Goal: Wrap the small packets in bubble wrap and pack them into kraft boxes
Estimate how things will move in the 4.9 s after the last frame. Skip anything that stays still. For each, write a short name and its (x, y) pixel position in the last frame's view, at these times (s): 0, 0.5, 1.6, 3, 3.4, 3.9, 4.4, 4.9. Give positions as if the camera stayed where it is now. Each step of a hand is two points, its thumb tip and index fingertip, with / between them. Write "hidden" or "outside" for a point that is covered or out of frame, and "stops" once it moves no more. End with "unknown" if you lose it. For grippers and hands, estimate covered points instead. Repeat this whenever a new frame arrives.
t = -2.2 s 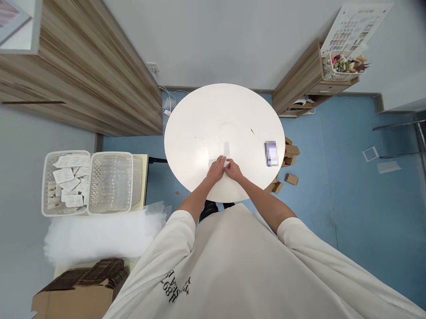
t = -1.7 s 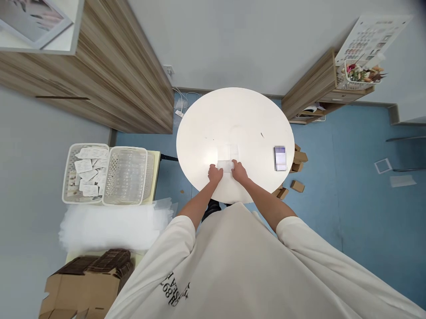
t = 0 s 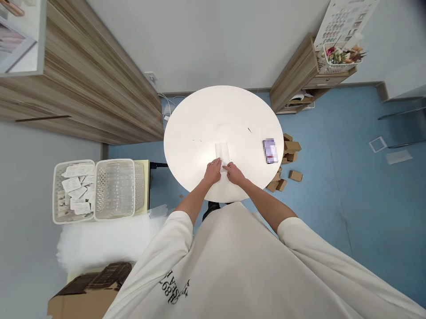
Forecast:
small white packet in bubble wrap: (222, 159) (223, 159) (219, 165) (193, 157) (185, 154) stops
left hand: (218, 174)/(223, 162) (220, 174)/(224, 164) (220, 178)/(218, 167) (190, 173)/(191, 160) (182, 171)/(184, 157) (186, 178)/(186, 163) (202, 207)/(197, 194) (182, 243)/(171, 232)
right hand: (230, 173)/(223, 167) (230, 175)/(222, 169) (221, 162)/(220, 161) (197, 160)/(196, 156) (192, 164)/(187, 155) (199, 172)/(195, 163) (212, 199)/(207, 191) (192, 228)/(186, 221)

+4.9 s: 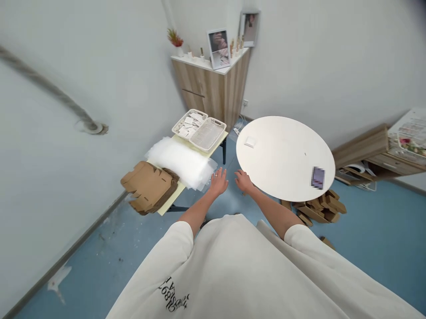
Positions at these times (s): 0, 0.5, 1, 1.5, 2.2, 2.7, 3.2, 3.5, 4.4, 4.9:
kraft cardboard mailer box: (146, 185) (146, 185) (149, 184) (149, 183) (149, 183) (142, 181) (137, 173) (160, 157) (277, 158) (280, 162)
left hand: (227, 180)/(226, 169) (168, 192)/(166, 185) (157, 200)/(153, 197) (153, 199)/(154, 197) (152, 202)/(154, 196) (142, 203)/(149, 195) (131, 190)/(128, 179) (151, 174)/(149, 161) (273, 168)/(276, 157) (275, 171)/(276, 165)
right hand: (237, 179)/(234, 173) (181, 187)/(177, 183) (166, 190)/(162, 187) (162, 190)/(166, 187) (160, 190)/(166, 188) (161, 186)/(158, 183) (149, 173)/(140, 168) (168, 159)/(162, 153) (288, 167)/(284, 157) (288, 176)/(284, 168)

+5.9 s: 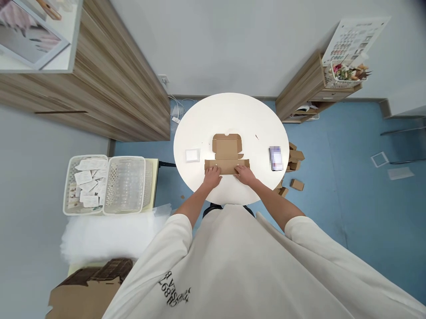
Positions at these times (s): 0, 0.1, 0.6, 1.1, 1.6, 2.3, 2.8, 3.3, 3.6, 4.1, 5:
left hand: (221, 176)/(221, 170) (222, 174)/(221, 170) (223, 174)/(224, 170) (222, 174)/(225, 168) (223, 174)/(225, 169) (207, 170)/(206, 165) (215, 168)/(217, 168) (220, 169)/(219, 168) (220, 168)/(218, 167) (218, 169)/(217, 169) (221, 174)/(219, 159)
right hand: (235, 175)/(234, 170) (235, 173)/(235, 170) (242, 150)/(242, 149) (242, 153)/(242, 149) (232, 168)/(234, 158) (230, 173)/(232, 157) stops

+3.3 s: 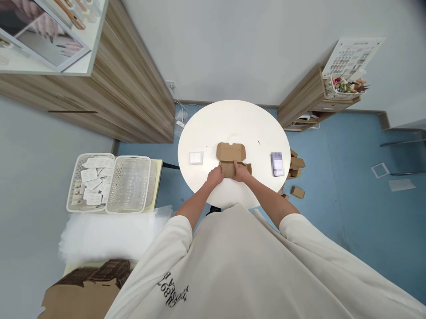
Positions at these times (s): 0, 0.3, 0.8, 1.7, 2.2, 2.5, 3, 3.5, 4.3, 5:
left hand: (223, 172)/(221, 171) (223, 171)/(221, 170) (221, 172)/(219, 172) (224, 177)/(222, 162) stops
right hand: (232, 178)/(236, 159) (232, 180)/(235, 160) (232, 181)/(236, 160) (232, 179)/(235, 161) (234, 179)/(236, 164) (251, 180)/(252, 167) (247, 175)/(246, 165) (242, 172)/(246, 161) (244, 172)/(243, 167) (245, 170)/(243, 167)

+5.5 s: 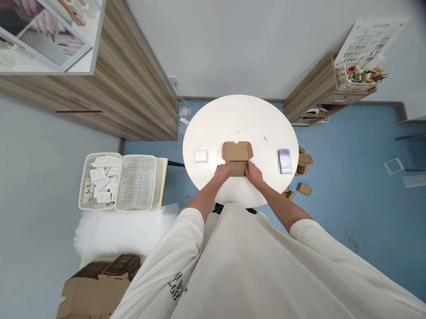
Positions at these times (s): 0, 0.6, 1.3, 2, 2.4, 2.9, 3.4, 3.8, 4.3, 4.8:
small white packet in bubble wrap: (201, 156) (201, 156) (202, 155) (210, 155) (240, 167) stops
left hand: (227, 177)/(230, 161) (228, 178)/(230, 162) (201, 158)/(194, 156) (207, 157)/(207, 155) (233, 168)/(235, 163) (237, 167)/(239, 164) (222, 155)/(221, 152) (227, 154)/(228, 154) (224, 148)/(227, 156) (225, 150)/(224, 156)
right hand: (248, 170)/(247, 165) (245, 176)/(243, 161) (245, 175)/(243, 160) (245, 175)/(243, 158) (245, 175)/(245, 157) (244, 175)/(244, 158) (247, 167)/(251, 155) (248, 157)/(248, 155) (253, 152)/(249, 157) (258, 151)/(249, 155)

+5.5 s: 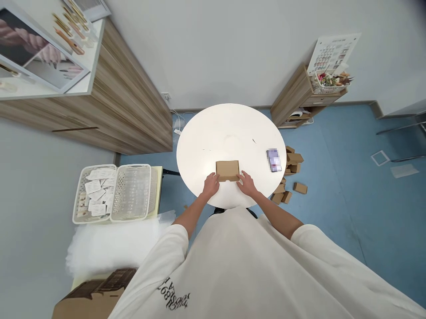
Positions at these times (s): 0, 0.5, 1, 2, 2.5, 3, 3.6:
left hand: (217, 182)/(220, 176) (219, 184)/(218, 172) (214, 173)/(213, 166) (212, 174)/(216, 168) (215, 177)/(216, 168) (214, 181)/(215, 167) (215, 185)/(218, 178)
right hand: (238, 182)/(237, 176) (236, 181)/(237, 171) (237, 173)/(236, 166) (238, 175)/(234, 167) (237, 176)/(235, 166) (233, 180)/(236, 167) (237, 181)/(236, 176)

